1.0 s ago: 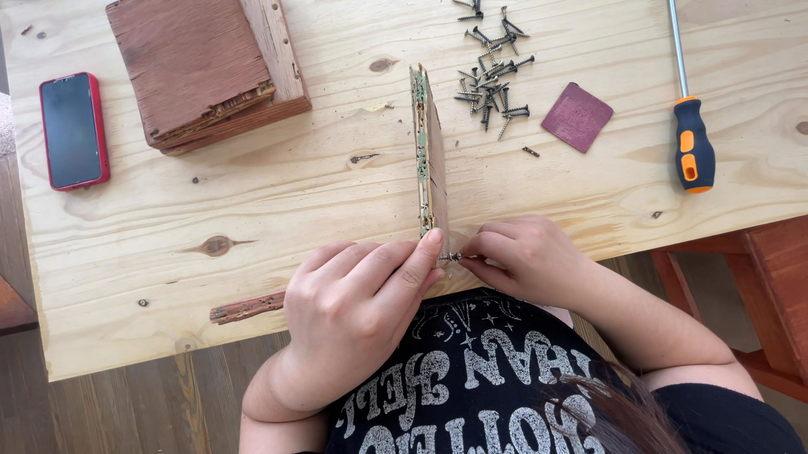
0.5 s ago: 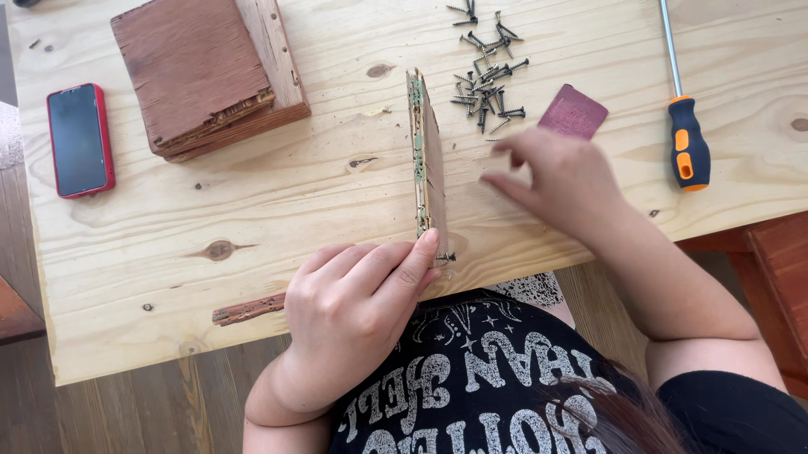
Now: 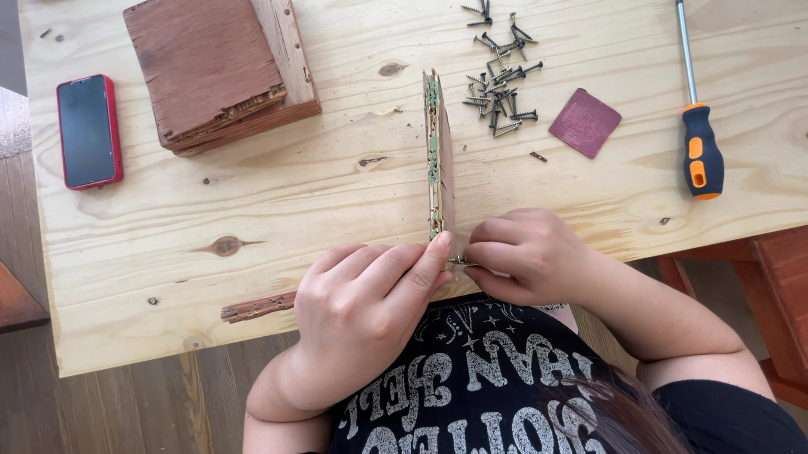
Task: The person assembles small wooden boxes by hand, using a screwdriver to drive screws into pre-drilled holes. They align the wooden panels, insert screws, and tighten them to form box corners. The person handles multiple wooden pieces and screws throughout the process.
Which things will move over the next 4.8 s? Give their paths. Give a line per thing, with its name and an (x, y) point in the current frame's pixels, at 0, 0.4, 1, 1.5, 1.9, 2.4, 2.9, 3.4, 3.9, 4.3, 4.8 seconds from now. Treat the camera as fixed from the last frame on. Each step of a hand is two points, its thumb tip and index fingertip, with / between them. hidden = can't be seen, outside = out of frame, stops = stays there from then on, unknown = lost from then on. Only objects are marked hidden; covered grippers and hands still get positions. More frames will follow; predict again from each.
plywood panel with green-stained edge: (438, 160) (440, 164) (438, 162) (439, 163) (440, 161) (440, 163) (439, 164) (438, 171) (432, 173) (430, 176) (421, 185)
dark metal screw: (456, 261) (459, 264) (455, 263) (454, 263) (456, 261) (462, 261) (459, 263) (482, 211) (505, 160) (505, 160) hidden
thin metal screw: hidden hidden hidden hidden hidden hidden hidden hidden (451, 260) (476, 237) hidden
left hand: (448, 267)/(447, 239) (447, 272)/(448, 243) (451, 269)/(449, 238) (452, 268)/(450, 239) (450, 267)/(448, 238) (449, 268)/(450, 239) (451, 269)/(449, 241) (449, 274)/(447, 246) (448, 277)/(443, 244) (445, 276)/(444, 251) (431, 282)/(428, 249)
right hand: (467, 265)/(470, 256) (515, 137)/(532, 117) (462, 264)/(462, 255) (463, 265)/(458, 249) (467, 260)/(454, 240) (471, 276)/(461, 247) (471, 264)/(468, 247) (517, 195)/(506, 187) (451, 263)/(475, 267) (491, 245)/(498, 239) (466, 283)/(413, 170)

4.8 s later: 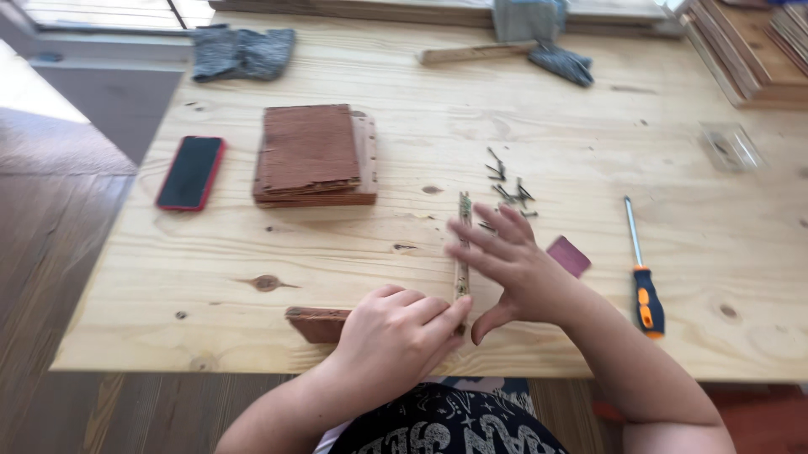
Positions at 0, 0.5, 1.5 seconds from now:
plywood panel with green-stained edge: (463, 256) (469, 275) (381, 128)
reddish-brown plywood panel: (323, 324) (340, 196) (290, 141)
left hand: (460, 324)/(463, 299) (326, 192)/(323, 142) (354, 135)/(333, 102)
right hand: (474, 348)/(462, 244) (499, 281)/(499, 281) (553, 252)/(552, 210)

